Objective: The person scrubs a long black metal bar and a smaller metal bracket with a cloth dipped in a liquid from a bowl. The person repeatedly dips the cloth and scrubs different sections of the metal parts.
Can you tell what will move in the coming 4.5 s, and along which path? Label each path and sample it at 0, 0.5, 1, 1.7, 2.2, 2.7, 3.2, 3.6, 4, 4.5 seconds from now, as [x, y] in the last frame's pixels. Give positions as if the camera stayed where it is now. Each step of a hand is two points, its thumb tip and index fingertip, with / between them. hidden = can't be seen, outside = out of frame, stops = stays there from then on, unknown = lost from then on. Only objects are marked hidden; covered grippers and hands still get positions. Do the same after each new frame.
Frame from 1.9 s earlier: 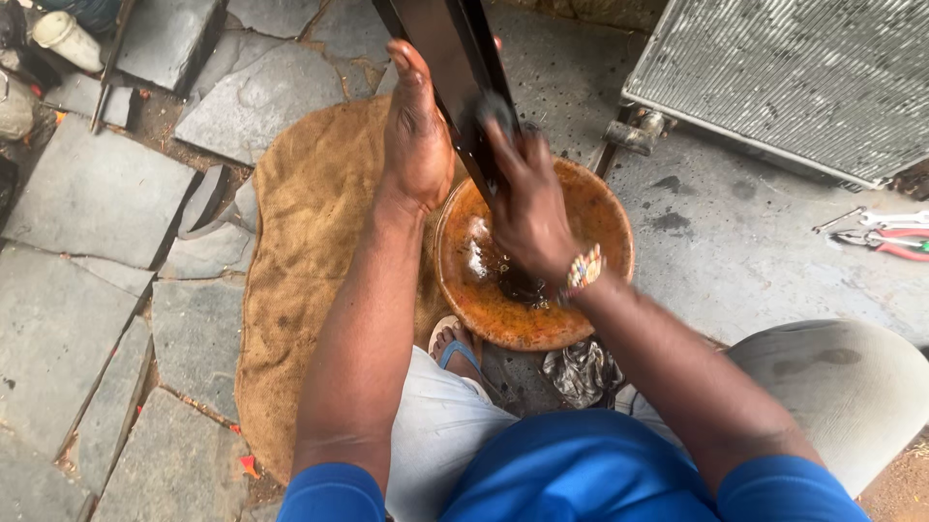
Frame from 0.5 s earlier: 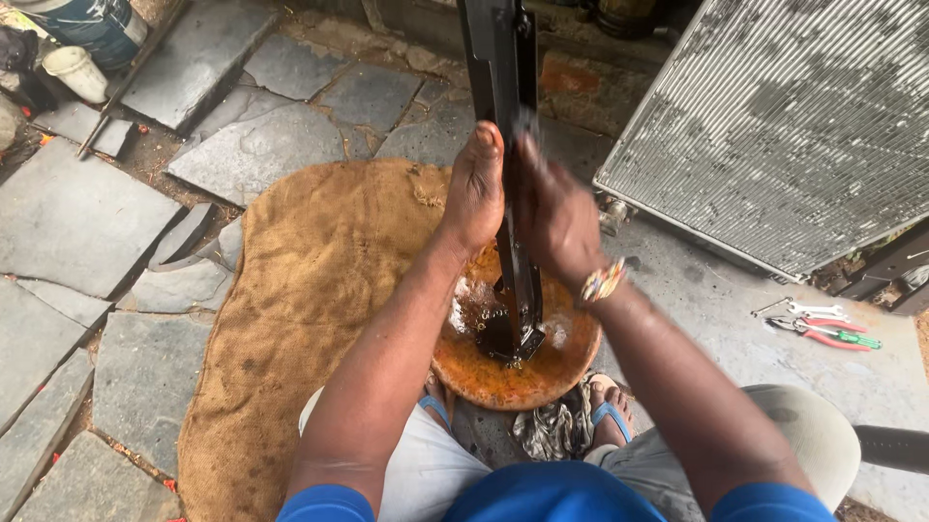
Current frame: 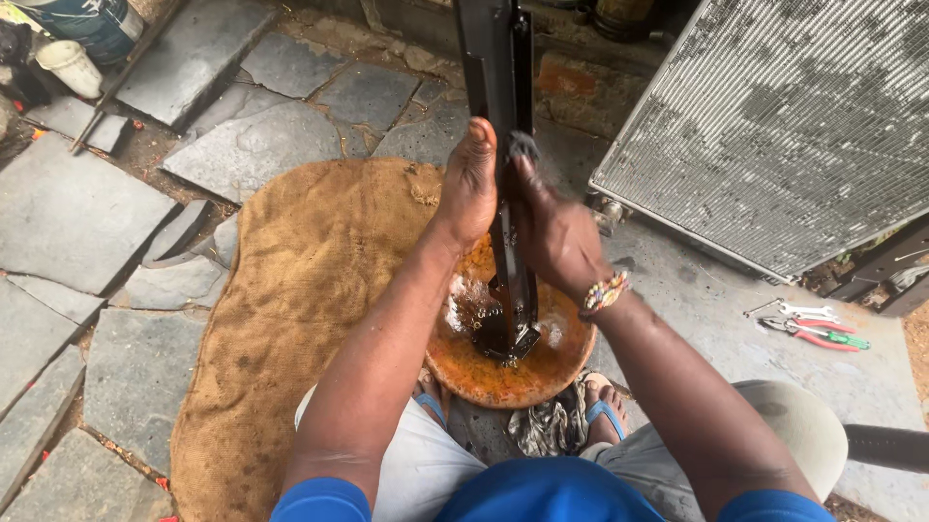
long black metal bar: [504, 152] [493, 144] [494, 152] [482, 158] [483, 161] [482, 127] [500, 98] [485, 158] [486, 167] [477, 168]
small dark grey scrubbing cloth: [523, 148] [522, 222] [518, 239] [480, 224] [466, 203] [473, 164] [466, 88] [487, 223] [512, 283] [511, 244]
left hand: [476, 134]/[504, 161] [453, 133]/[517, 132] [438, 117]/[508, 110] [396, 128]/[494, 119] [395, 128]/[491, 129] [416, 136]/[516, 130] [442, 141]/[519, 136] [420, 130]/[507, 121] [413, 122]/[488, 110] [412, 126]/[458, 92]
right hand: [513, 194]/[513, 146] [528, 260]/[520, 219] [523, 278]/[521, 225] [501, 275]/[489, 232] [485, 255]/[479, 216] [482, 200]/[480, 183] [487, 161]/[474, 110] [506, 251]/[487, 230] [511, 277]/[498, 284] [517, 275]/[511, 242]

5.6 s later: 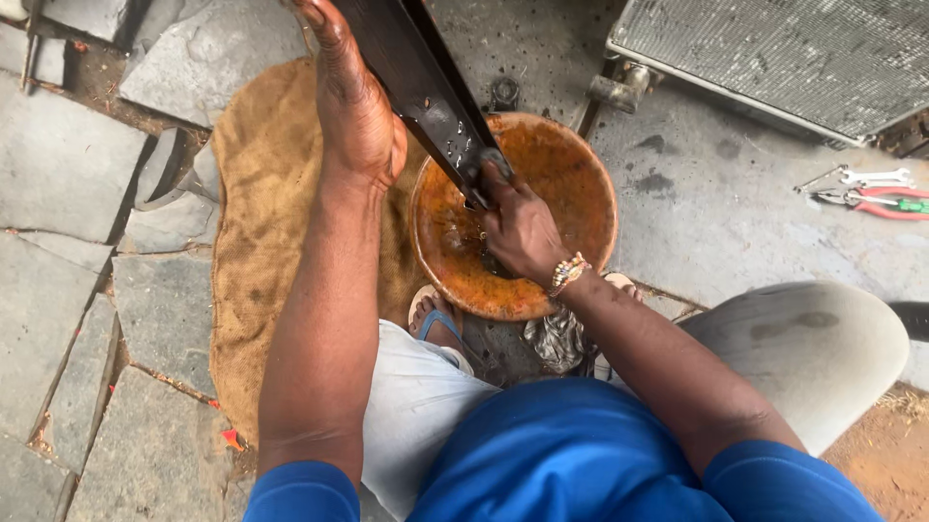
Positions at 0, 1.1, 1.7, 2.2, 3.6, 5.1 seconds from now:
long black metal bar: [417, 80] [409, 91] [385, 100] [364, 117] [429, 102] [424, 96]
small dark grey scrubbing cloth: [492, 165] [536, 229] [523, 217] [494, 228] stops
left hand: [325, 48]/outside [284, 46]/outside [264, 84]/[177, 41] [204, 110]/[156, 67] [292, 89]/outside [273, 68]/[388, 22]
right hand: [505, 219]/[498, 166] [530, 255]/[533, 220] [526, 239]/[523, 210] [500, 241]/[490, 224] [491, 232]/[489, 216] [499, 230]/[484, 206]

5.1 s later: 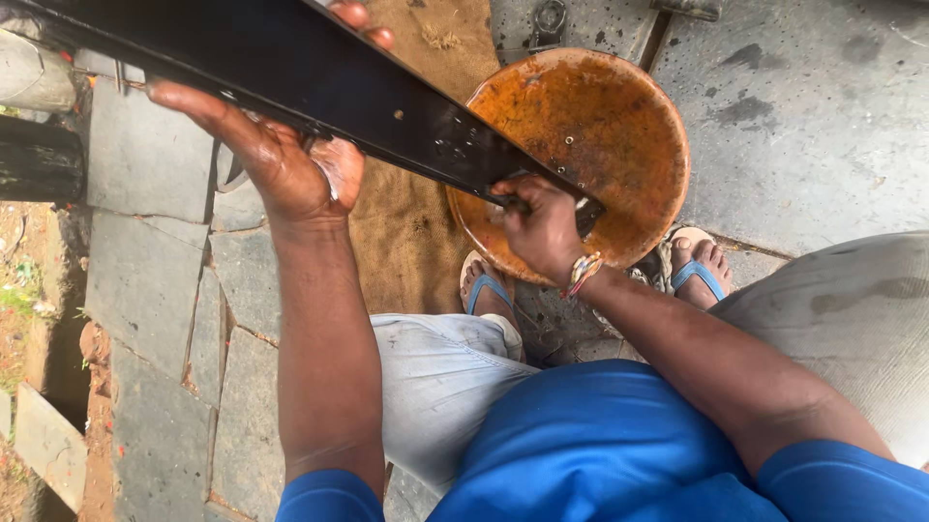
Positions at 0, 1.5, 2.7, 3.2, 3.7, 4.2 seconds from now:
small dark grey scrubbing cloth: [508, 204] [478, 163] [551, 178] [537, 176] stops
left hand: [160, 120]/[289, 12] [221, 95]/[230, 29] [222, 87]/[207, 26] [200, 71]/[229, 28] [206, 66]/[249, 36] [205, 73]/[246, 35]
right hand: [507, 203]/[487, 179] [473, 225]/[462, 142] [553, 203]/[543, 169] [545, 209]/[540, 174] [534, 224]/[530, 190] [544, 225]/[533, 195]

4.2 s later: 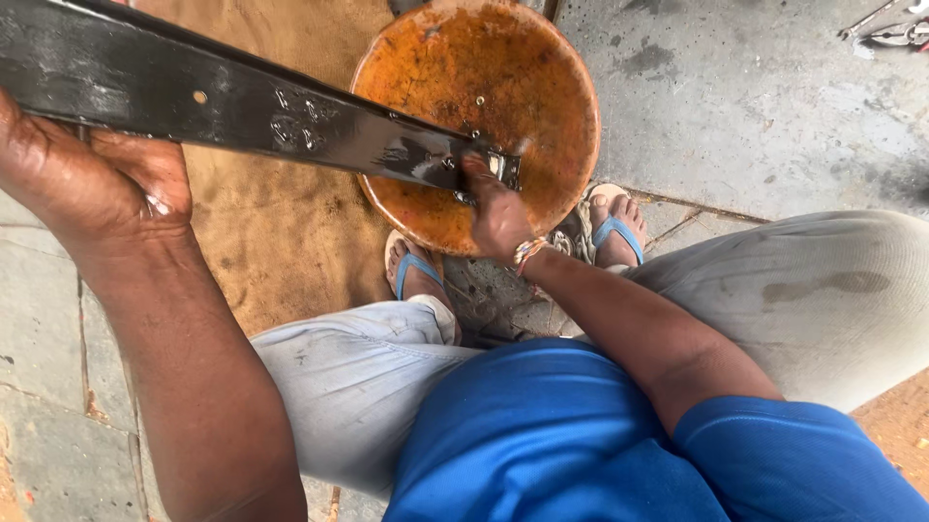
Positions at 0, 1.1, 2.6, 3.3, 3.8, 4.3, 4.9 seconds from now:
long black metal bar: [225, 99] [230, 100] hidden hidden [253, 117] [250, 107] [244, 120]
small dark grey scrubbing cloth: [473, 160] [500, 158] [487, 151] [449, 181] [480, 189] [489, 163] [486, 165]
right hand: [488, 205]/[473, 173] [500, 192]/[493, 161] [494, 195]/[483, 147] [469, 198]/[448, 178] [484, 202]/[471, 192] [477, 214]/[481, 164] [475, 228]/[478, 156]

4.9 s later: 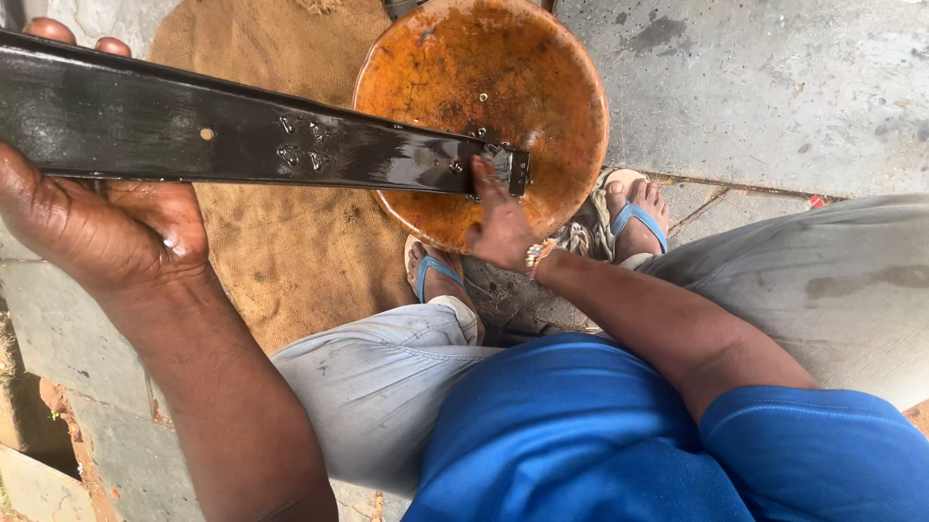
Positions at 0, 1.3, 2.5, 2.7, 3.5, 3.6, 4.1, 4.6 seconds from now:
long black metal bar: [229, 133] [235, 133] [233, 131] [231, 135] [236, 126] [236, 120] [237, 116] [234, 113]
small dark grey scrubbing cloth: [488, 157] [434, 142] [503, 147] [515, 154] stops
left hand: outside/[43, 75] outside/[42, 81] outside/[3, 69] outside/[3, 65] [14, 127]/[28, 62] [12, 128]/[28, 61] [26, 132]/[43, 62] [20, 134]/[40, 65]
right hand: [481, 222]/[479, 148] [447, 197]/[396, 137] [517, 187]/[499, 157] [515, 185]/[504, 152] [517, 195]/[524, 153] [513, 198]/[515, 192] [532, 184]/[530, 173] [521, 167]/[520, 155]

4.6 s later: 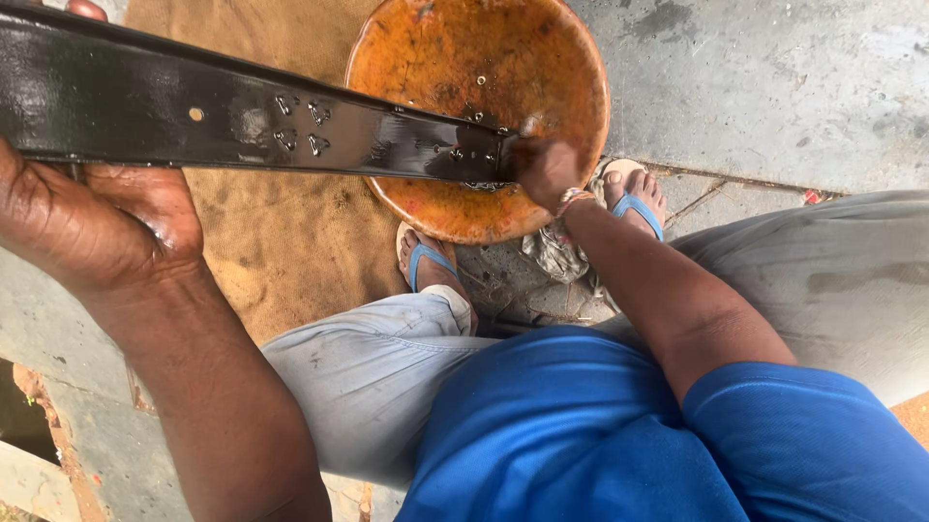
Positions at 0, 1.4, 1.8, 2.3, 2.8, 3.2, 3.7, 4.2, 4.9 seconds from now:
long black metal bar: [221, 113] [224, 118] [229, 118] [226, 115] [222, 112] [221, 114] [221, 107] [221, 93] [220, 110]
small dark grey scrubbing cloth: [515, 149] [497, 182] [477, 183] [470, 177] [523, 129] [515, 140] [520, 146] [522, 136] [509, 164]
left hand: outside/[8, 62] outside/[33, 71] outside/[39, 69] outside/[40, 65] outside/[45, 83] outside/[41, 85] outside/[32, 82] outside/[43, 85] outside/[22, 87]
right hand: [518, 165]/[516, 153] [501, 182]/[484, 171] [488, 194]/[468, 170] [473, 199]/[453, 172] [543, 180]/[518, 151] [536, 184]/[511, 153] [541, 190]/[518, 160] [524, 186]/[523, 141] [532, 205]/[530, 193]

